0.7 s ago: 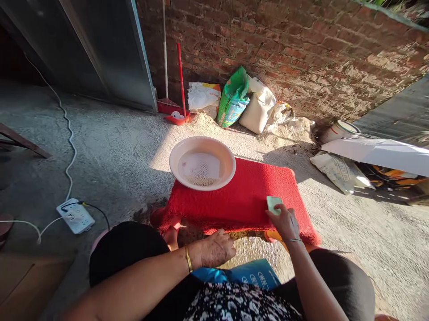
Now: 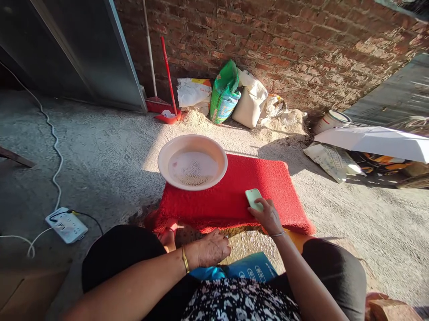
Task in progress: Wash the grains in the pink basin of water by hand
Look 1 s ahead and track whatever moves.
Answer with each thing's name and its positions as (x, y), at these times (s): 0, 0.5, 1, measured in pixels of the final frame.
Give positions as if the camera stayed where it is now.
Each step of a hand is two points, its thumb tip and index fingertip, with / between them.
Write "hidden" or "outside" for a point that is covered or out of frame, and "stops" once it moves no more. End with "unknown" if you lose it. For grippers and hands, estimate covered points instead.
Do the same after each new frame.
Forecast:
pale green plastic scraper: (255, 200) (266, 196) (231, 184)
right hand: (250, 208)/(254, 204) (261, 200)/(266, 198) (227, 191)/(232, 186)

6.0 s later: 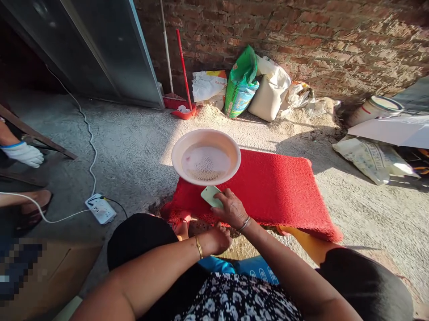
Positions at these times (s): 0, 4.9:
pale green plastic scraper: (212, 197) (314, 192)
left hand: (226, 243)/(225, 245) (213, 174)/(210, 156)
right hand: (214, 207)/(215, 197) (310, 199)/(314, 195)

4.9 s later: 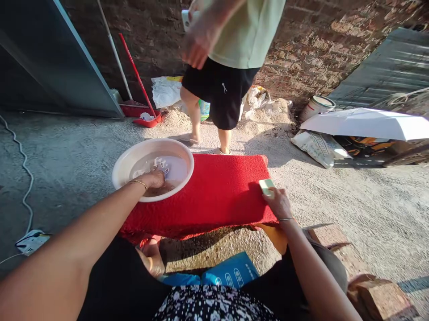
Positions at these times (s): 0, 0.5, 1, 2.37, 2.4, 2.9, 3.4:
pale green plastic scraper: (267, 188) (217, 176) (236, 174) (265, 160) (270, 161) (203, 169) (255, 168)
right hand: (264, 195)/(268, 190) (210, 182)/(216, 178) (232, 180)/(236, 175) (260, 164)/(265, 162) (265, 165)/(270, 163) (198, 177)/(204, 173) (249, 174)/(255, 171)

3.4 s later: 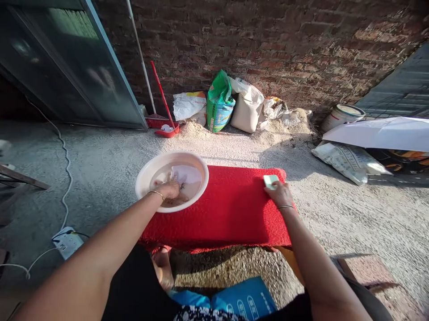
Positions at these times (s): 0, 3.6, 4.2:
pale green plastic scraper: (271, 182) (258, 180) (247, 196)
right hand: (265, 188)/(271, 185) (260, 179)/(259, 178) (250, 194)/(250, 192)

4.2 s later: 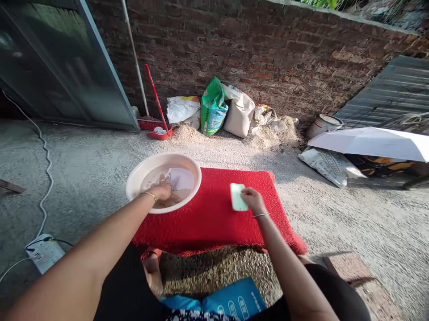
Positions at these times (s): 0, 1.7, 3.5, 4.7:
pale green plastic scraper: (239, 197) (214, 205) (302, 225) (259, 242)
right hand: (241, 195)/(241, 194) (218, 205)/(218, 202) (304, 222)/(306, 219) (278, 244)/(272, 244)

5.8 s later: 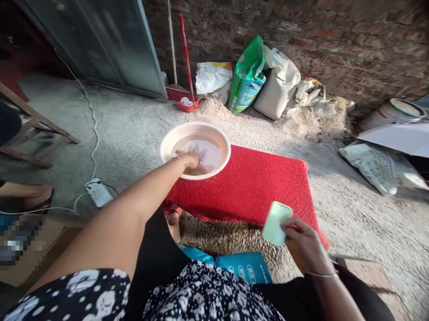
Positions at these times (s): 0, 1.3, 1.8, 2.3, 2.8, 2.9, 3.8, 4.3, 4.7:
pale green plastic scraper: (277, 223) (341, 226) (249, 193) (246, 188) stops
left hand: (206, 174)/(207, 151) (206, 174)/(207, 152) (205, 174)/(206, 155) (205, 175)/(206, 155) (206, 175)/(204, 152) (206, 175)/(204, 152) (198, 179)/(200, 180) (185, 182)/(189, 186) (194, 180)/(196, 179)
right hand: (283, 227)/(284, 228) (339, 224)/(342, 221) (253, 190)/(251, 186) (238, 194)/(246, 184) (240, 194)/(245, 184) (240, 194)/(245, 184) (241, 194)/(246, 183) (241, 194)/(246, 183) (245, 195)/(246, 183)

